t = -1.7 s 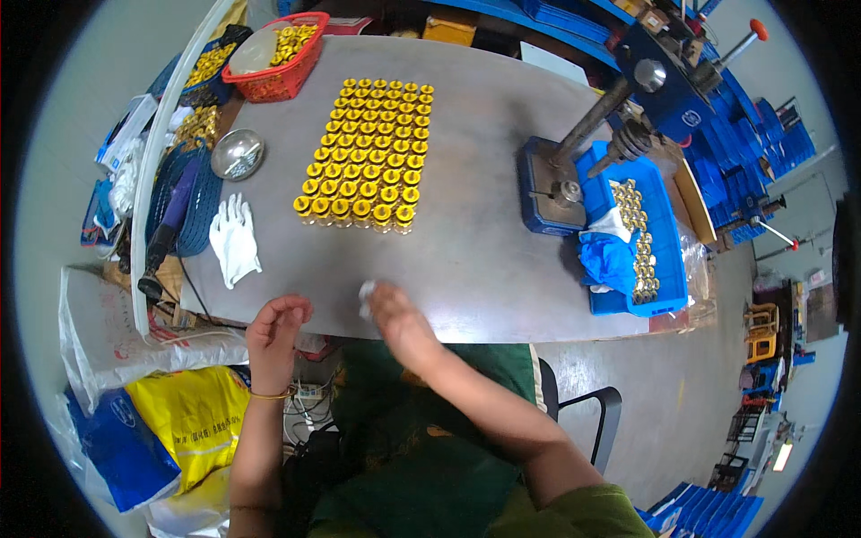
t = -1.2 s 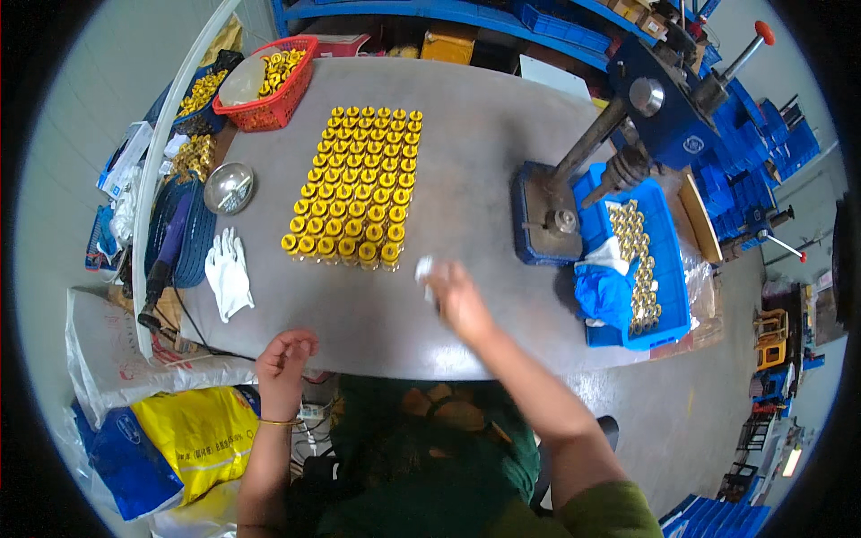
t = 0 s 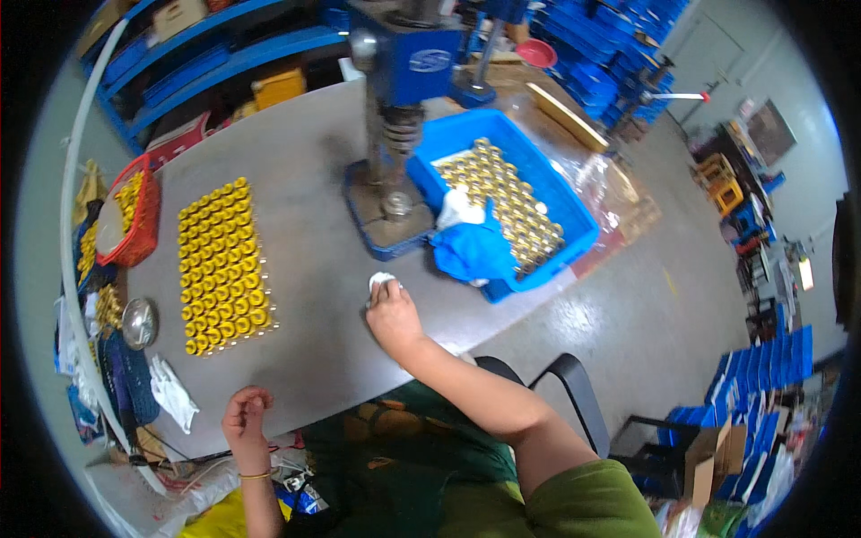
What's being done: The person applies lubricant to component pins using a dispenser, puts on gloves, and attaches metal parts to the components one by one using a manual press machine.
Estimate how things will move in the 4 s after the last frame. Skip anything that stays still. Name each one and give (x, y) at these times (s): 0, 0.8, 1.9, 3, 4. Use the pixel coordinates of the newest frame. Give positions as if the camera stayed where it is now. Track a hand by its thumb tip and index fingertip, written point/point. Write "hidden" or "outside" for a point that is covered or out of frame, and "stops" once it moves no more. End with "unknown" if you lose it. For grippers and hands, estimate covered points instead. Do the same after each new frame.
crumpled white tissue: (381, 284) (479, 320) hidden hidden hidden
left hand: (258, 397)/(261, 392) (351, 382)/(351, 357) (123, 463)/(116, 463) (101, 425)/(92, 429) unknown
right hand: (386, 310)/(385, 285) (494, 318)/(472, 303) (275, 379)/(273, 376) (280, 394)/(279, 388) (330, 429)/(315, 416)

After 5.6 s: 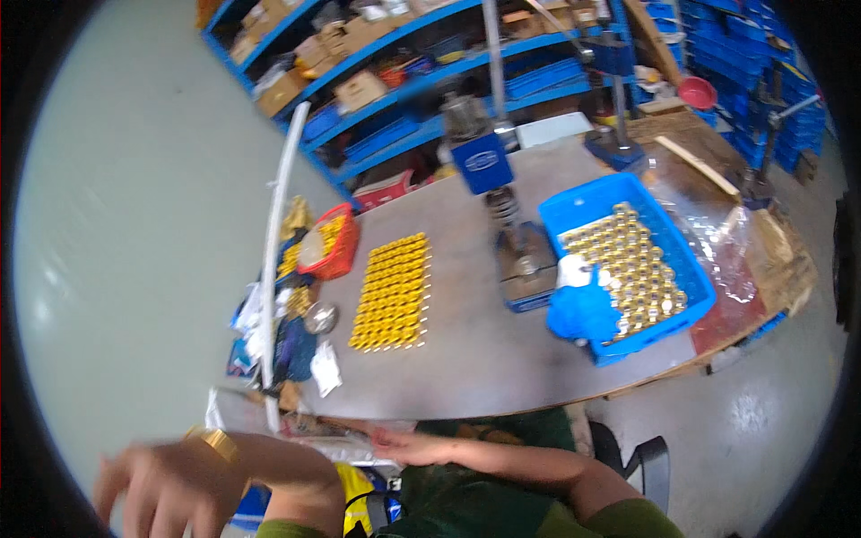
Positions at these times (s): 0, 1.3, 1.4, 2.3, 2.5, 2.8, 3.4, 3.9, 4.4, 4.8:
blue manual press machine: (498, 195) (483, 242) (486, 243) (477, 224) stops
blue nitrile glove: (581, 311) (581, 311) (581, 311) (497, 371) (490, 370) (504, 345) (413, 309) (407, 290) (419, 301) (413, 289)
left hand: (113, 435)/(108, 463) (480, 247)/(488, 246) (468, 248)/(475, 248) (456, 388)/(461, 383) (452, 382)/(458, 375) (469, 366)/(487, 364) (409, 307)/(419, 301) (403, 286)/(427, 275) (393, 286)/(419, 277) (401, 286)/(425, 280)
right hand: (376, 448)/(372, 441) (510, 339)/(535, 306) (517, 349)/(533, 309) (485, 407)/(481, 387) (495, 384)/(499, 374) (494, 358)/(497, 350) (399, 350)/(398, 341) (394, 334)/(399, 326) (455, 296)/(456, 287) (402, 325)/(407, 313)

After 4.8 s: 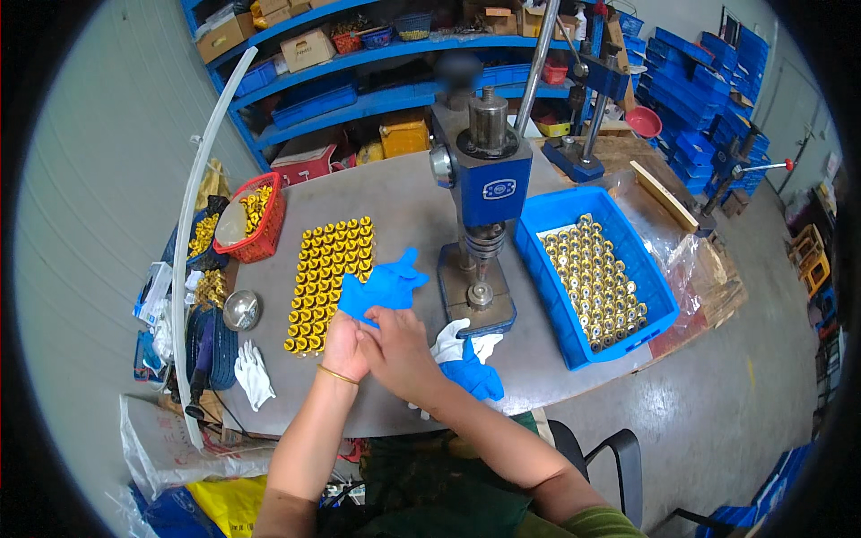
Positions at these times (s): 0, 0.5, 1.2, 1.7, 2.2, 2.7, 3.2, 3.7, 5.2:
blue nitrile glove: (474, 375) (474, 375) (474, 375) (474, 375) (455, 356) (463, 333) (413, 321) (374, 315) (353, 290)
left hand: (359, 283)/(390, 277) (346, 280)/(364, 261) (204, 281)/(245, 187) (438, 361)/(443, 343) (457, 364)/(466, 361) (444, 380)/(458, 367) (453, 375)/(459, 361) (451, 365)/(451, 355) (455, 338)/(438, 308)
right hand: (365, 333)/(370, 318) (339, 326)/(350, 322) (338, 347)/(344, 313) (499, 404)/(504, 391) (476, 390)/(470, 381) (456, 345)/(447, 351) (441, 319)/(428, 296) (442, 282)/(413, 277) (414, 250)/(390, 242)

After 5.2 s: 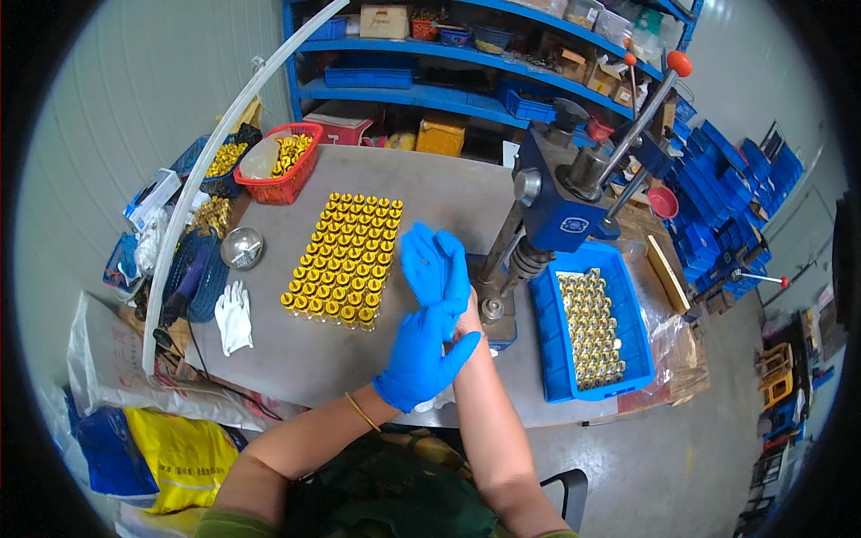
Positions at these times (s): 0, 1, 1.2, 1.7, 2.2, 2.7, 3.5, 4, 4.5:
white fabric glove: hidden (444, 384) (444, 384) (444, 384) (444, 384) (444, 384) (444, 384) (444, 384) (441, 354)
left hand: (474, 342)/(465, 310) (426, 293)/(431, 245) (435, 305)/(450, 260) (433, 311)/(410, 253) (442, 326)/(445, 292) (445, 330)/(441, 294) (447, 312)/(453, 263) (389, 321)/(394, 276) (424, 358)/(433, 349)
right hand: (455, 249)/(432, 233) (397, 260)/(397, 218) (408, 262)/(408, 224) (417, 226)/(420, 201) (427, 211)/(453, 180) (552, 209)/(494, 157) (394, 258)/(399, 198) (469, 311)/(475, 324) (432, 402)/(431, 387)

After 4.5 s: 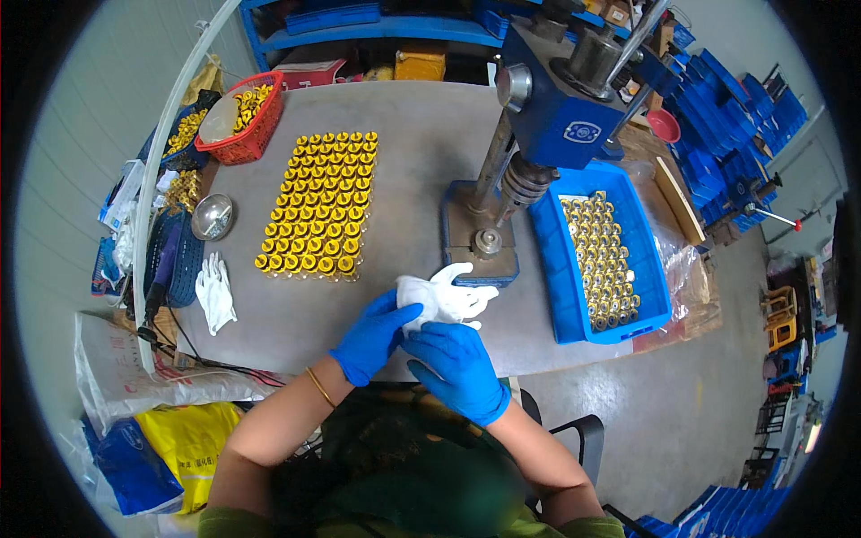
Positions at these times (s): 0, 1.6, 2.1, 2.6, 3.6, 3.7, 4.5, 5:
white fabric glove: (428, 304) (420, 316) (477, 289) hidden hidden hidden hidden hidden
left hand: (413, 306)/(422, 295) (480, 371)/(494, 353) (495, 392)/(502, 377) (465, 358)/(471, 345) (477, 327)/(481, 296) (479, 327)/(491, 303) (436, 296)/(437, 286) (464, 330)/(465, 324)
right hand: (427, 357)/(423, 341) (444, 299)/(421, 284) (474, 258)/(454, 236) (450, 253)/(465, 223) (629, 238)/(542, 116) (617, 217)/(535, 111) (387, 218)/(380, 161) (396, 288)/(385, 258)

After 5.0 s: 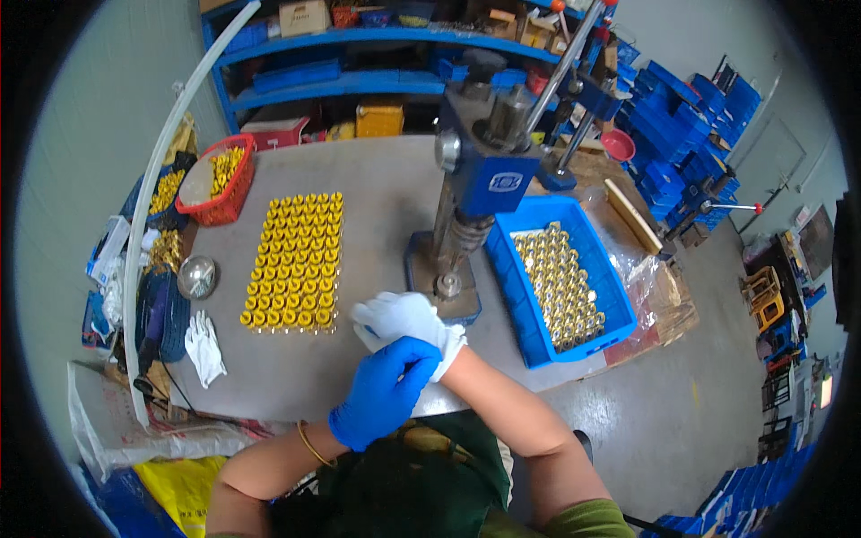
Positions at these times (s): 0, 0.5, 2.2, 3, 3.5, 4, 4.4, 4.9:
white fabric glove: hidden (422, 330) (323, 247) hidden hidden hidden hidden hidden
left hand: (429, 362)/(430, 356) (385, 356)/(384, 345) (367, 257)/(382, 230) (339, 261)/(332, 204) (313, 200)/(258, 150) (357, 237)/(346, 199) outside unknown
right hand: (370, 334)/(357, 309) (423, 354)/(430, 347) (313, 322)/(319, 314) (340, 358)/(340, 346) (328, 304)/(325, 295) (349, 387)/(330, 374) (322, 428)/(314, 437) (314, 412)/(306, 425)

